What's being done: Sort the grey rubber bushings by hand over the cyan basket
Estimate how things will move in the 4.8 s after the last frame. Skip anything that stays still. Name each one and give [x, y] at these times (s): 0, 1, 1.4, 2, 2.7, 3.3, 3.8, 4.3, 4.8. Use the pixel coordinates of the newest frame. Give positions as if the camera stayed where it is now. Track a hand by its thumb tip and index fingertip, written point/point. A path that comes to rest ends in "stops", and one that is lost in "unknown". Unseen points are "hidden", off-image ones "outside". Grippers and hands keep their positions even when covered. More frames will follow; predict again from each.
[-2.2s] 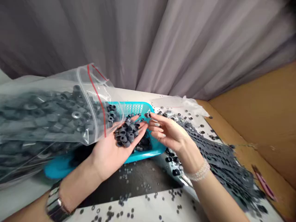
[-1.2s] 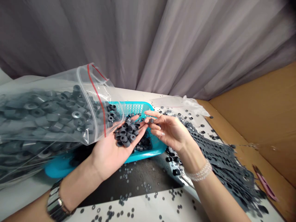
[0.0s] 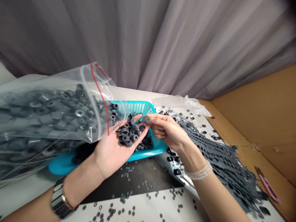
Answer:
grey rubber bushing: [145, 119] [158, 115] [154, 114] [160, 121] hidden hidden hidden hidden hidden
grey rubber bushing: hidden hidden hidden [144, 123] [152, 115] [158, 116] [159, 123] hidden hidden
right hand: [149, 118]/[146, 121] [158, 116]/[157, 115] [157, 115]/[159, 115] [156, 112]/[158, 115] [155, 113]/[161, 122] [160, 113]/[156, 118] [160, 111]/[156, 120] [145, 128]/[139, 123] [150, 124]/[144, 119]

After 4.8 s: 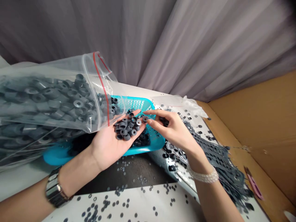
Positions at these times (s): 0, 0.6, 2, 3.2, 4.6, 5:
grey rubber bushing: [144, 119] [155, 110] hidden hidden hidden hidden
left hand: [124, 117]/[131, 109] [125, 116]/[135, 110] [130, 117]/[134, 114] [129, 115]/[143, 114] [128, 115]/[138, 110] [128, 116]/[139, 110]
right hand: [149, 120]/[143, 115] [158, 108]/[155, 112] [149, 118]/[140, 112] [162, 110]/[155, 109] [143, 125]/[143, 123] [147, 126]/[146, 124]

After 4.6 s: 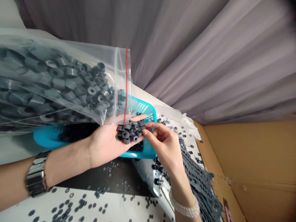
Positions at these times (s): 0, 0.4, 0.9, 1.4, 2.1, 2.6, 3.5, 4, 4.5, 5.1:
grey rubber bushing: hidden hidden [145, 126] [164, 124] hidden hidden hidden hidden hidden hidden
grey rubber bushing: hidden hidden hidden hidden hidden hidden [113, 187] [113, 187] [89, 209] [142, 165]
left hand: [132, 116]/[142, 114] [133, 116]/[144, 114] [142, 126]/[147, 119] [140, 122]/[143, 117] [141, 123]/[144, 119] [142, 124]/[146, 119] [133, 118]/[140, 113] [134, 118]/[139, 114] [134, 119]/[139, 115] [136, 116]/[143, 115]
right hand: [145, 130]/[144, 127] [148, 132]/[147, 130] [149, 134]/[149, 123] [166, 125]/[163, 122] [148, 126]/[146, 126] [154, 125]/[151, 123] [163, 126]/[161, 129] [149, 139]/[145, 147] [89, 221]/[90, 205] [145, 151]/[133, 144]

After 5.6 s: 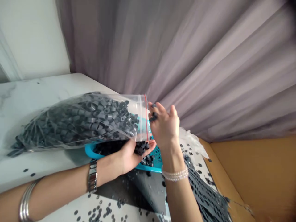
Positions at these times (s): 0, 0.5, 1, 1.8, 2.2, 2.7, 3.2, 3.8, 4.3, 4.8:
grey rubber bushing: hidden hidden hidden [158, 143] [163, 140] hidden hidden hidden hidden hidden
grey rubber bushing: hidden hidden hidden hidden hidden [149, 146] [153, 141] [155, 141] [167, 139] hidden
left hand: [146, 136]/[148, 132] [146, 135]/[151, 133] [144, 134]/[151, 133] [143, 133]/[148, 131] [144, 134]/[150, 132] [144, 134]/[152, 133] [143, 134]/[149, 133] [143, 134]/[152, 134] stops
right hand: [170, 106]/[155, 103] [159, 141]/[155, 134] [153, 149]/[151, 145] [160, 145]/[159, 141] [166, 142]/[163, 139] [158, 145]/[157, 144] [157, 143]/[154, 141] [158, 143]/[155, 141] [170, 140]/[169, 143] [153, 146]/[152, 143]

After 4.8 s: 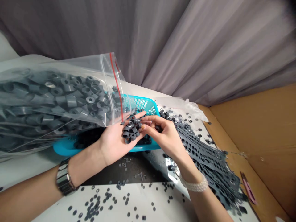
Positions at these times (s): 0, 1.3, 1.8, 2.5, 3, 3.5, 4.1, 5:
grey rubber bushing: hidden hidden hidden hidden hidden [146, 120] [154, 116] hidden
left hand: [132, 114]/[143, 111] [130, 114]/[143, 112] [131, 114]/[142, 112] [134, 114]/[146, 114] [136, 117]/[141, 114] [137, 117]/[145, 113] [141, 119]/[146, 113] [137, 115]/[144, 111]
right hand: [144, 125]/[142, 122] [151, 123]/[148, 121] [149, 121]/[147, 123] [167, 109]/[160, 118] [143, 126]/[140, 121] [153, 123]/[149, 120] [156, 119]/[153, 118] [154, 118]/[147, 115]

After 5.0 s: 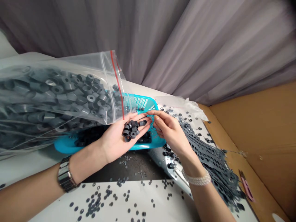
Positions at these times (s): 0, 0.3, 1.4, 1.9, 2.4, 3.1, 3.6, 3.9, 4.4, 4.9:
grey rubber bushing: [143, 123] [142, 123] [153, 115] [165, 116] hidden hidden hidden hidden hidden hidden
grey rubber bushing: hidden hidden hidden [144, 122] [144, 123] [147, 120] [149, 118] hidden hidden hidden
left hand: [137, 114]/[144, 110] [135, 115]/[140, 108] [138, 115]/[142, 112] [136, 114]/[142, 112] [136, 115]/[142, 111] [135, 115]/[141, 111] [135, 114]/[144, 112] [135, 113]/[145, 114] [137, 115]/[144, 113] [141, 120]/[143, 116]
right hand: [155, 116]/[148, 114] [147, 124]/[144, 123] [157, 116]/[154, 120] [173, 112]/[167, 113] [149, 121]/[156, 127] [149, 122]/[148, 119] [154, 119]/[152, 117] [175, 110]/[173, 114] [144, 125]/[141, 120] [151, 122]/[146, 119]

